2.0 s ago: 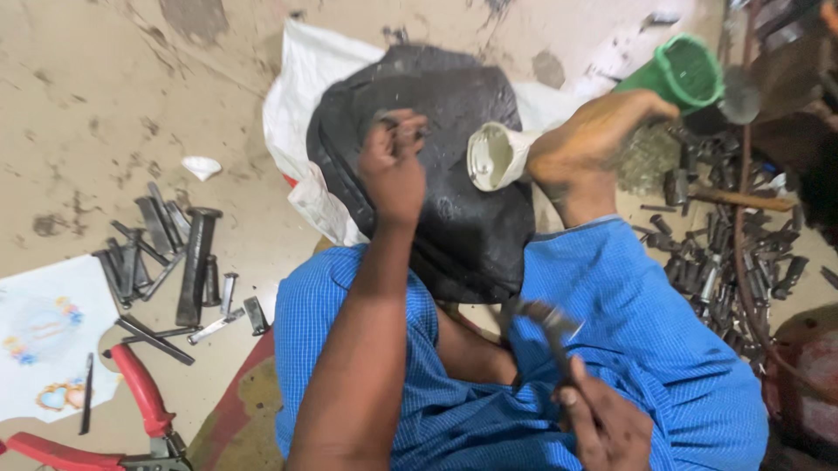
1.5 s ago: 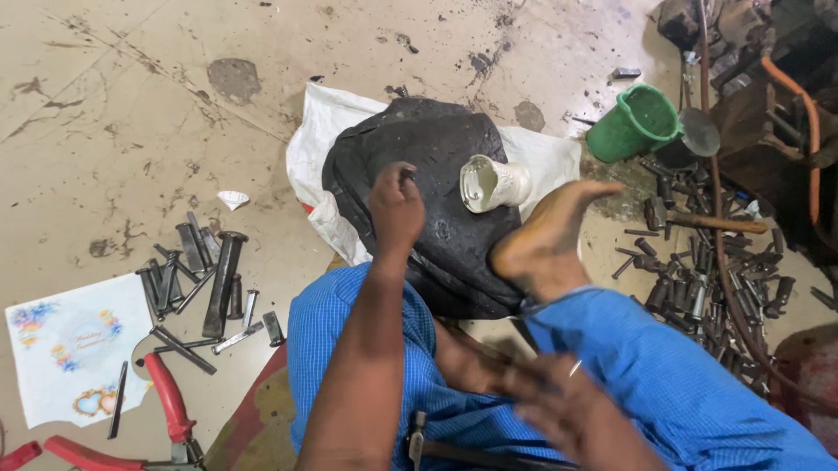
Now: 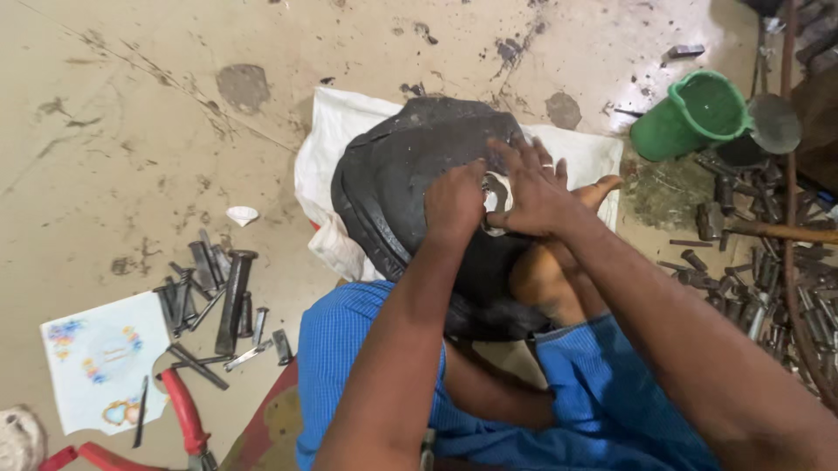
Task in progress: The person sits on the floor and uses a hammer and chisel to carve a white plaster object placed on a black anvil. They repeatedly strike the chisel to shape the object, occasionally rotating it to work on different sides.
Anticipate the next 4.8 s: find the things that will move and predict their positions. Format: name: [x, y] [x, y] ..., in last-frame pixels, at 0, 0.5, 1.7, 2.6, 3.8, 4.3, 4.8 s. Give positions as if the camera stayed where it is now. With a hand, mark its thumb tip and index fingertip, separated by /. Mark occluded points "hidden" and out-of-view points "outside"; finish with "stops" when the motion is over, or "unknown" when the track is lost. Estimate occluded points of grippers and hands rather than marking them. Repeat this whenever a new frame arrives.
small black-handled hammer: [458, 463] [458, 463] [466, 425] [641, 281] [558, 231] [547, 229] [534, 228]
slim steel punch chisel: [181, 301] [181, 301] [181, 301] [188, 255] hidden hidden [481, 193]
left hand: [480, 179]/[484, 164] [478, 187]/[479, 178] [255, 361]/[248, 354] [203, 254]/[189, 249] unknown
right hand: [491, 222]/[495, 138] [575, 383]/[608, 331] [499, 442]/[494, 414] [636, 324]/[639, 295] [569, 268]/[572, 239] [562, 268]/[560, 233] [554, 271]/[552, 238]

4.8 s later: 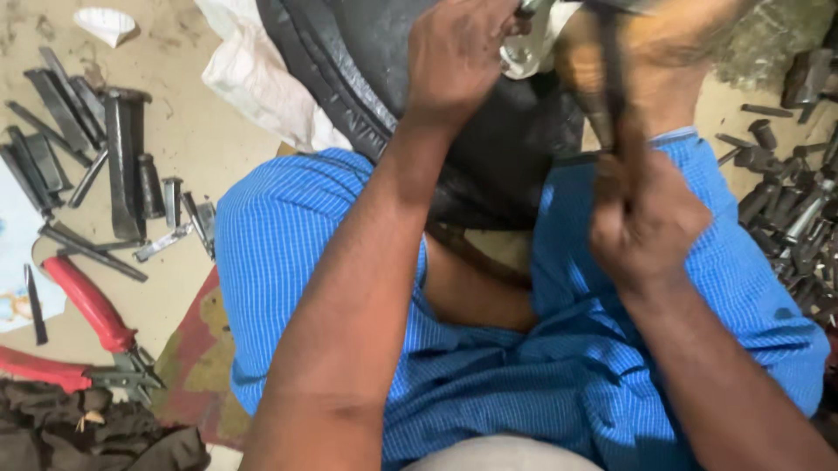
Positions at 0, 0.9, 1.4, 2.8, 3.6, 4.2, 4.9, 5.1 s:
small black-handled hammer: [613, 79] [585, 60] [587, 59] [692, 49] [618, 101] [620, 73] [762, 98] [723, 78]
slim steel punch chisel: [524, 13] [522, 14] [520, 15] [543, 7] [546, 10] [532, 44] outside [516, 13]
right hand: [614, 154]/[634, 100] [613, 166]/[630, 106] [628, 167]/[634, 117] [646, 156]/[659, 107] [647, 155]/[677, 84] [639, 155]/[652, 86] [703, 175]/[792, 108] [674, 152]/[725, 91]

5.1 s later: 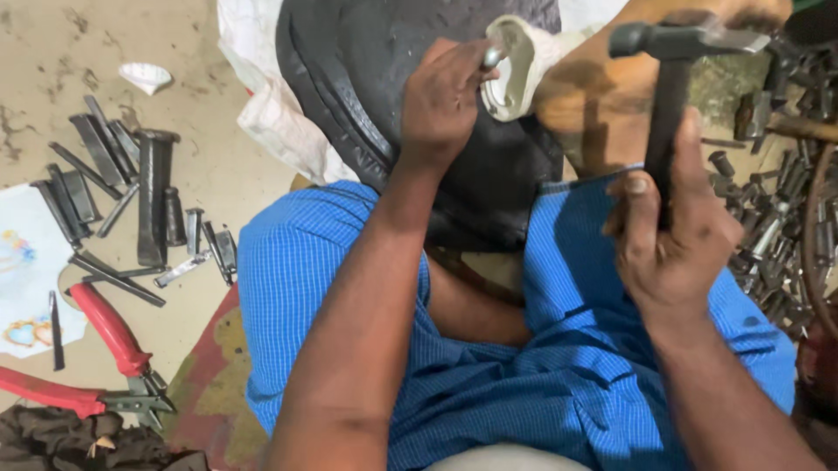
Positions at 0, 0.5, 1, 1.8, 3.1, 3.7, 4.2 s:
small black-handled hammer: [669, 111] [588, 116] [572, 112] [621, 109] [553, 90] [556, 93] [557, 244]
slim steel punch chisel: [490, 60] [512, 61] [512, 70] [505, 83] [501, 63] [506, 67] [380, 30]
left hand: [482, 70]/[494, 47] [491, 72]/[509, 45] [497, 69]/[510, 49] [502, 82]/[500, 63] [506, 86]/[492, 70] [506, 83]/[491, 83] [389, 38]/[376, 30]
right hand: [636, 174]/[672, 122] [584, 173]/[609, 134] [582, 165]/[599, 127] [594, 161]/[615, 111] [588, 162]/[599, 110] [585, 148]/[594, 94] [569, 256]/[563, 220]

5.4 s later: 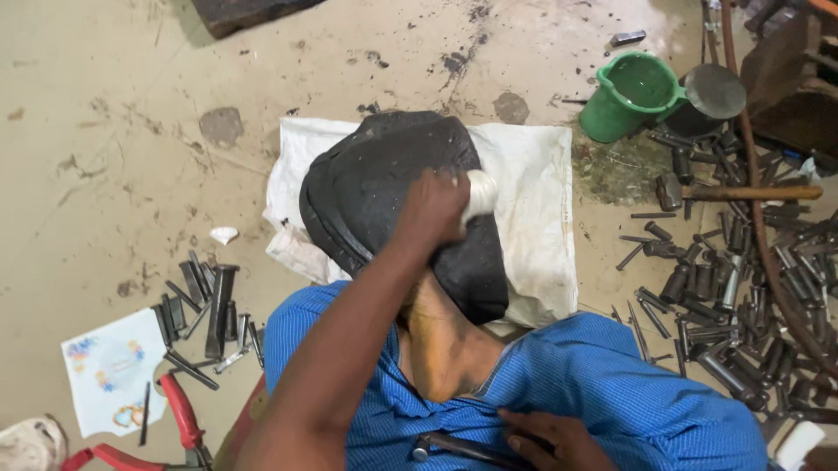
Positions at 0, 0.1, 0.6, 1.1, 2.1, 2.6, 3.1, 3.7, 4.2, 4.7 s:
white carved bell-shaped object: [477, 195] [479, 186] [561, 404] [561, 459] [548, 455] [526, 438] [519, 437] [515, 445] [528, 447] [527, 429]
left hand: [462, 223]/[459, 181] [483, 230]/[457, 180] [534, 431]/[544, 370] outside/[554, 413] outside/[544, 412] outside/[507, 436] outside/[505, 445] outside/[496, 402] outside/[489, 386] outside/[479, 388]
right hand: [513, 443]/[500, 411] [521, 422]/[512, 390] outside/[596, 413] outside outside outside outside outside outside/[546, 468] outside/[539, 443]

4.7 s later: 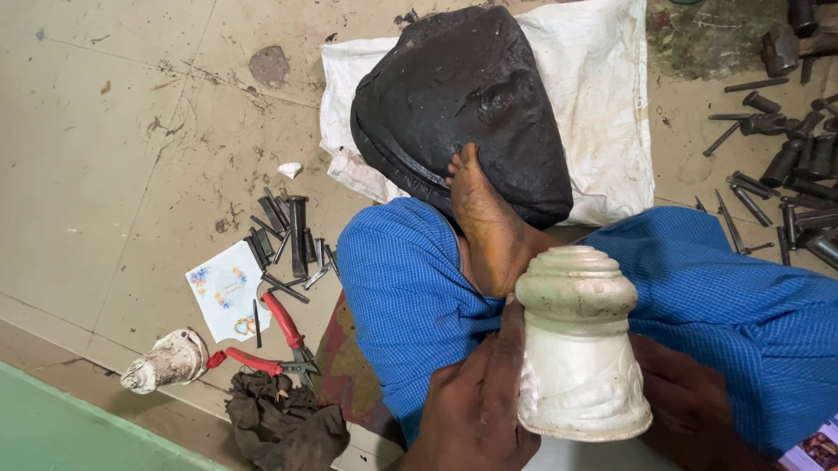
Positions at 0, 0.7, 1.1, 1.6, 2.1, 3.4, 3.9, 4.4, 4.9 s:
white carved bell-shaped object: [580, 344] [581, 354] [557, 313] [544, 221] [540, 168] [520, 113] [525, 103] [524, 100] [515, 107]
small black-handled hammer: hidden hidden hidden [566, 373] [566, 373] [566, 373] [566, 373] [568, 373] [649, 321]
left hand: [531, 390]/[512, 304] [552, 370]/[518, 301] [529, 341]/[535, 302] [528, 240]/[547, 252] [415, 145]/[438, 152] [489, 151]/[487, 130] [492, 138]/[491, 139] [497, 154]/[495, 145] [338, 247]/[334, 229]
right hand: [612, 390]/[610, 356] [628, 403]/[620, 369] [595, 392]/[605, 336] [554, 250]/[546, 165] [547, 194]/[526, 117] [546, 126]/[502, 53] [564, 381]/[545, 340] [582, 392]/[557, 365] [661, 340]/[653, 317]

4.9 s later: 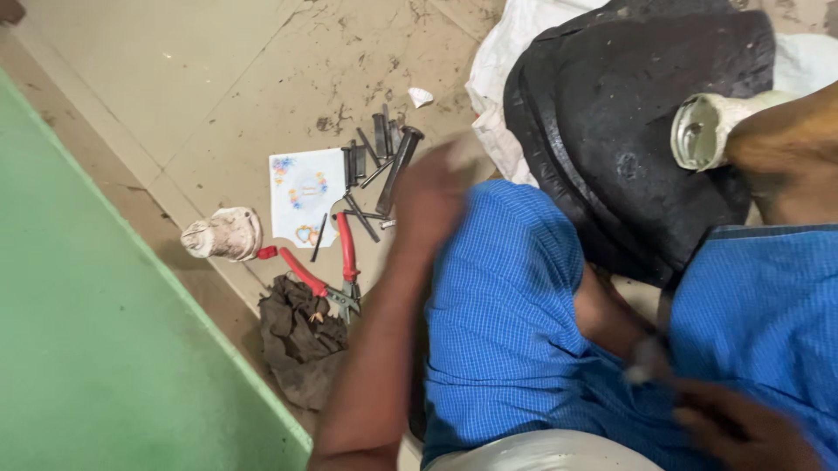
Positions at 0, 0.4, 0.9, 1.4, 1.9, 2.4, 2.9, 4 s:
small black-handled hammer: [681, 390] [671, 347] [696, 338] [703, 333] [713, 334] [686, 333] [684, 335] [747, 341]
white card with floral print: [306, 196] [306, 196] [306, 196] [306, 196] [306, 196] [308, 173] [294, 196] [294, 196]
left hand: [465, 173]/[469, 154] [374, 229]/[357, 215] [465, 271]/[468, 233] [491, 223]/[496, 194] [501, 238]/[502, 208] [326, 180]/[317, 174] [341, 198]/[340, 181] [413, 191]/[411, 170]
right hand: [688, 411]/[689, 389] [693, 392]/[694, 358] [693, 354]/[699, 330] [704, 356]/[715, 329] [704, 347]/[717, 319] [683, 354]/[700, 327] [678, 356]/[693, 324] [744, 387]/[757, 336]

